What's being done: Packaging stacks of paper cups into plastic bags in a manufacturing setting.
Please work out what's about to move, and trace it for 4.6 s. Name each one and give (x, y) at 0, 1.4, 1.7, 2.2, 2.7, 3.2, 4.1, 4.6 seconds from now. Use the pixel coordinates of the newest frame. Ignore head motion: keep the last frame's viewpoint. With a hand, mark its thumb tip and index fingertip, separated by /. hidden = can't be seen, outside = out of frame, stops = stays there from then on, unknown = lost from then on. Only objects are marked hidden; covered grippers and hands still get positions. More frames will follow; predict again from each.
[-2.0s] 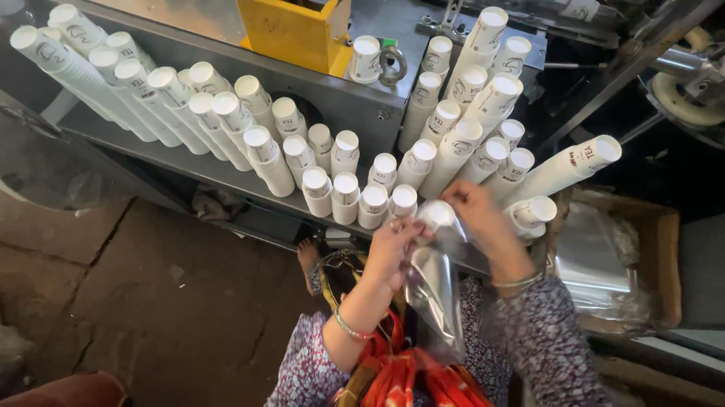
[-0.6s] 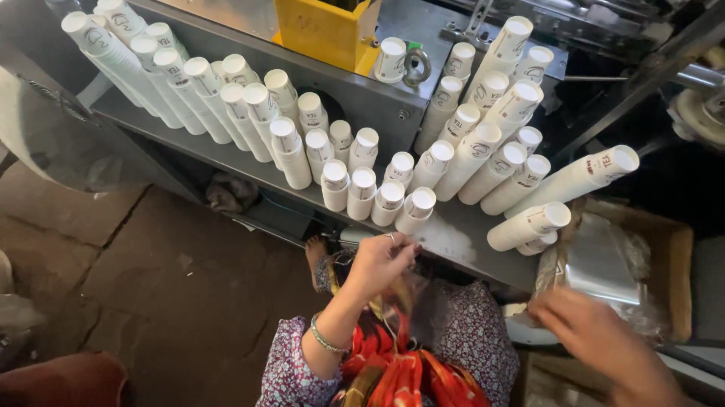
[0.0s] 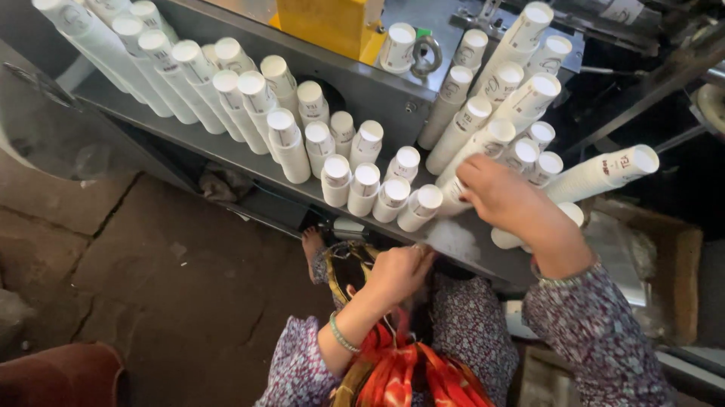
clear plastic bag: (421, 296) (443, 304) (448, 304) (447, 301) (460, 325) (464, 339) (511, 346) (476, 295)
short stack of paper cups: (454, 194) (464, 225) (463, 224) (460, 217) (448, 223) stops
left hand: (434, 255)/(427, 252) (452, 243)/(446, 247) (450, 242)/(449, 252) (447, 234)/(446, 247) (468, 270)/(453, 273) (458, 273)/(455, 275) (460, 288)/(467, 281) (470, 316)/(466, 312)
right hand: (461, 198)/(466, 182) (467, 241)/(479, 212) (466, 239)/(478, 211) (467, 232)/(482, 204) (575, 248)/(602, 231) (500, 310)/(494, 311) (482, 307)/(483, 305) (464, 258)/(470, 262)

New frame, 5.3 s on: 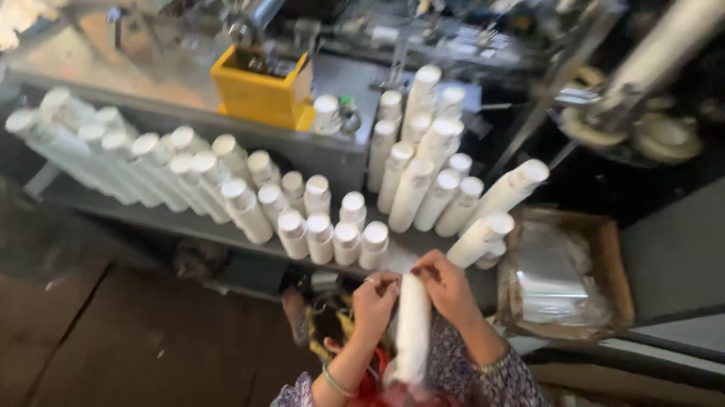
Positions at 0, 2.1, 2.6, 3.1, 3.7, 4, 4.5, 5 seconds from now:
long stack of paper cups: hidden hidden (437, 274) (461, 230) (450, 236) (446, 228) (448, 227) (476, 253)
left hand: (396, 283)/(397, 277) (435, 243)/(430, 246) (373, 215)/(396, 211) (419, 283)/(408, 261) (403, 275)/(396, 266) (399, 265)/(394, 274) (412, 261)/(413, 279) (408, 280)/(405, 293)
right hand: (417, 272)/(416, 268) outside (476, 307)/(477, 282) (482, 240)/(486, 202) (424, 258)/(431, 225) (422, 253)/(425, 220) (423, 255)/(426, 222) (443, 271)/(446, 242)

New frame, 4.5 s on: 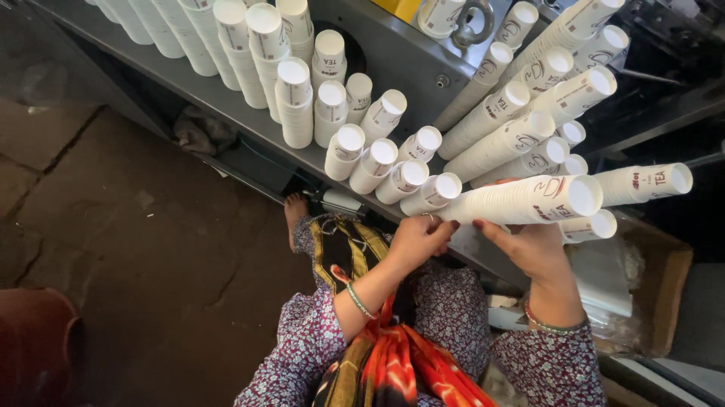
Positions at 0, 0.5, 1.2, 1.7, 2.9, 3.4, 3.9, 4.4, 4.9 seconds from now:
long stack of paper cups: (518, 201) (548, 246) (493, 229) (580, 233) (556, 254) (504, 243) (513, 243) (533, 258) (480, 244)
medium stack of paper cups: (587, 226) (587, 226) (587, 226) hidden hidden (536, 249) hidden hidden hidden
left hand: (455, 224)/(446, 240) (442, 242)/(431, 252) (468, 245)/(453, 256) (480, 243)/(470, 250) (516, 265)/(517, 233) (495, 263)/(501, 226) (483, 267)/(484, 231) (488, 265)/(488, 232) (479, 262)/(476, 229)
right hand: (479, 225)/(496, 189) (495, 251)/(515, 221) (486, 252)/(500, 217) (553, 249)/(580, 217) (538, 269)/(566, 234) (511, 254)/(540, 236) (500, 260)/(525, 234) (508, 265)/(529, 237) (514, 248)/(540, 228)

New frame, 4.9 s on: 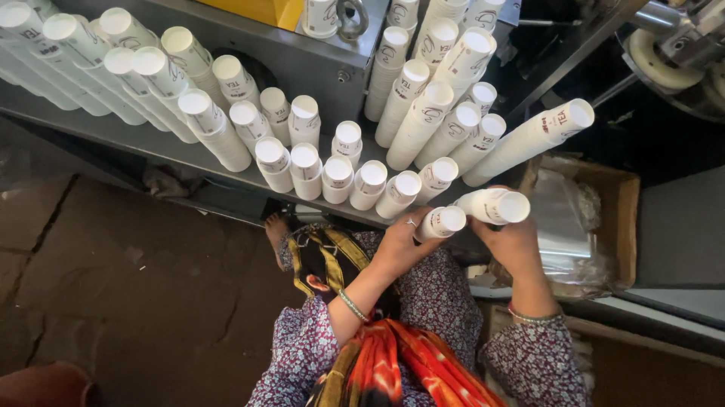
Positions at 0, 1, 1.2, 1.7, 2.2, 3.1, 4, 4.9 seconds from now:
long stack of paper cups: (439, 223) (465, 212) (465, 213) (470, 213) (482, 223) (453, 207) (597, 166) hidden
tall stack of TEA paper cups: (530, 140) (530, 140) (530, 140) (530, 140) (530, 140) (530, 140) (530, 140) (610, 173)
short stack of paper cups: hidden hidden hidden hidden hidden hidden (426, 200) (448, 174)
left hand: (442, 240)/(433, 209) (439, 239)/(430, 209) (439, 238)/(430, 208) (440, 240)/(431, 211) (441, 242)/(433, 212) (413, 233)/(407, 220) (432, 223)/(429, 237) (418, 236)/(415, 236)
right hand: (471, 219)/(490, 194) (445, 235)/(456, 199) (446, 233)/(460, 199) (450, 234)/(462, 201) (461, 233)/(475, 204) (439, 230)/(447, 194) (515, 179)/(535, 154) (524, 175)/(546, 150)

